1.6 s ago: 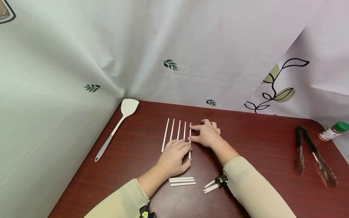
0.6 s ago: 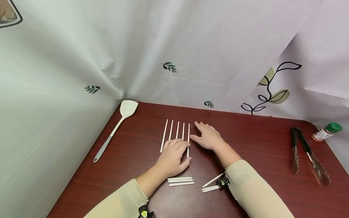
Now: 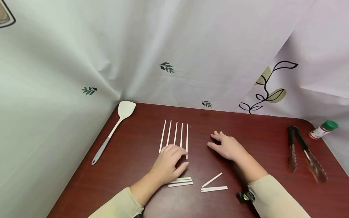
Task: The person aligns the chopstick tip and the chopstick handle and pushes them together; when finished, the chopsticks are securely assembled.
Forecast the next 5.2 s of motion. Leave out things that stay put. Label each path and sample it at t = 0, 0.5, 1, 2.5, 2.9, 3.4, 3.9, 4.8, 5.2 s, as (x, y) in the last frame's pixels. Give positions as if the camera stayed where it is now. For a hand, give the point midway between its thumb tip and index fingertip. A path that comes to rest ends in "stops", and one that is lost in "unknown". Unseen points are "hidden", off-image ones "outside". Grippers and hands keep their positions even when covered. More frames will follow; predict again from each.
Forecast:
white chopstick handle: (181, 179) (181, 179) (181, 179) (182, 181) (181, 180) (181, 175) (180, 171) (184, 177) (186, 182)
white chopstick tip: (212, 180) (212, 180) (212, 180) (216, 187) (217, 187) (222, 174) (222, 168) (223, 177) (218, 177)
left hand: (185, 160) (179, 173) (180, 178) (182, 186) (182, 185) (182, 179) (181, 174) (185, 180) (187, 185)
right hand: (209, 140) (218, 150) (213, 167) (213, 193) (214, 193) (218, 177) (217, 170) (216, 179) (212, 178)

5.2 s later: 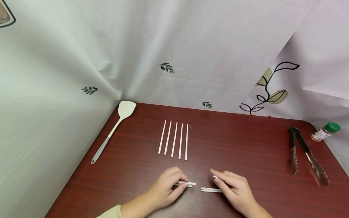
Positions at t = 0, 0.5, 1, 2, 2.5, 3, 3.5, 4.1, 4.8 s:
white chopstick handle: (185, 183) (188, 189) (190, 192) (192, 194) (195, 195) (197, 198) (197, 198) (188, 187) (204, 179)
white chopstick tip: (216, 178) (206, 190) (205, 195) (207, 196) (211, 196) (211, 199) (211, 200) (212, 180) (215, 155)
left hand: (186, 186) (189, 192) (191, 196) (192, 200) (193, 200) (194, 203) (194, 202) (190, 189) (203, 188)
right hand: (211, 179) (203, 192) (200, 198) (201, 199) (201, 200) (201, 204) (199, 203) (212, 181) (215, 149)

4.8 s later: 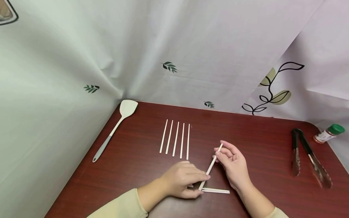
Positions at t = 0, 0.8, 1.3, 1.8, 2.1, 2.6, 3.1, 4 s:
white chopstick handle: (205, 179) (199, 169) (198, 166) (195, 156) (195, 153) stops
white chopstick tip: (216, 155) (202, 147) (200, 144) (196, 135) stops
left hand: (204, 189) (200, 177) (198, 171) (195, 161) (195, 159) (195, 158) (195, 158) (196, 166)
right hand: (217, 149) (200, 149) (197, 145) (193, 137) (193, 134) (194, 134) (193, 134) (205, 132)

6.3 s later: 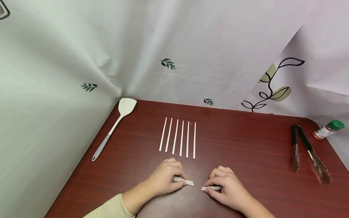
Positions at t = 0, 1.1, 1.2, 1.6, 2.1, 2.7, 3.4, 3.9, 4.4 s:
white chopstick handle: (183, 180) (188, 179) (188, 178) (189, 181) (191, 182) (194, 184) (195, 186) (194, 185) (194, 168)
white chopstick tip: (214, 188) (208, 182) (207, 183) (205, 184) (206, 185) (203, 186) (202, 187) (202, 187) (214, 165)
left hand: (185, 185) (189, 184) (189, 183) (191, 186) (192, 186) (192, 187) (193, 190) (192, 188) (187, 173)
right hand: (202, 192) (202, 185) (202, 185) (201, 188) (201, 189) (200, 190) (199, 192) (200, 190) (217, 166)

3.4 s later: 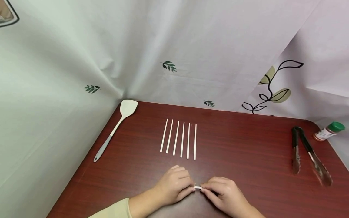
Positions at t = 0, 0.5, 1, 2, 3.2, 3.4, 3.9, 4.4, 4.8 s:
white chopstick handle: (195, 187) (195, 185) (195, 168) (204, 160) (202, 151) stops
white chopstick tip: (202, 188) (202, 187) (214, 166) (214, 140) (202, 133) stops
left hand: (193, 190) (193, 188) (187, 173) (201, 172) (201, 161) (201, 160) (202, 160) (202, 161) (194, 159)
right hand: (200, 193) (200, 191) (218, 167) (214, 137) (200, 138) (200, 137) (201, 136) (204, 139) (205, 143)

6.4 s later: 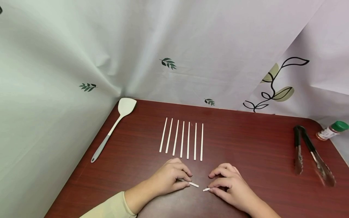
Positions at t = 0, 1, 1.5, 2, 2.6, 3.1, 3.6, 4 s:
white chopstick handle: (188, 182) (189, 172) (192, 176) stops
white chopstick tip: (214, 188) (209, 183) (209, 180) (208, 182) (208, 183) (208, 183) (209, 180) (209, 180)
left hand: (189, 186) (189, 176) (192, 179) (192, 181) (192, 181) (193, 182) (193, 178) (193, 181)
right hand: (207, 192) (204, 184) stops

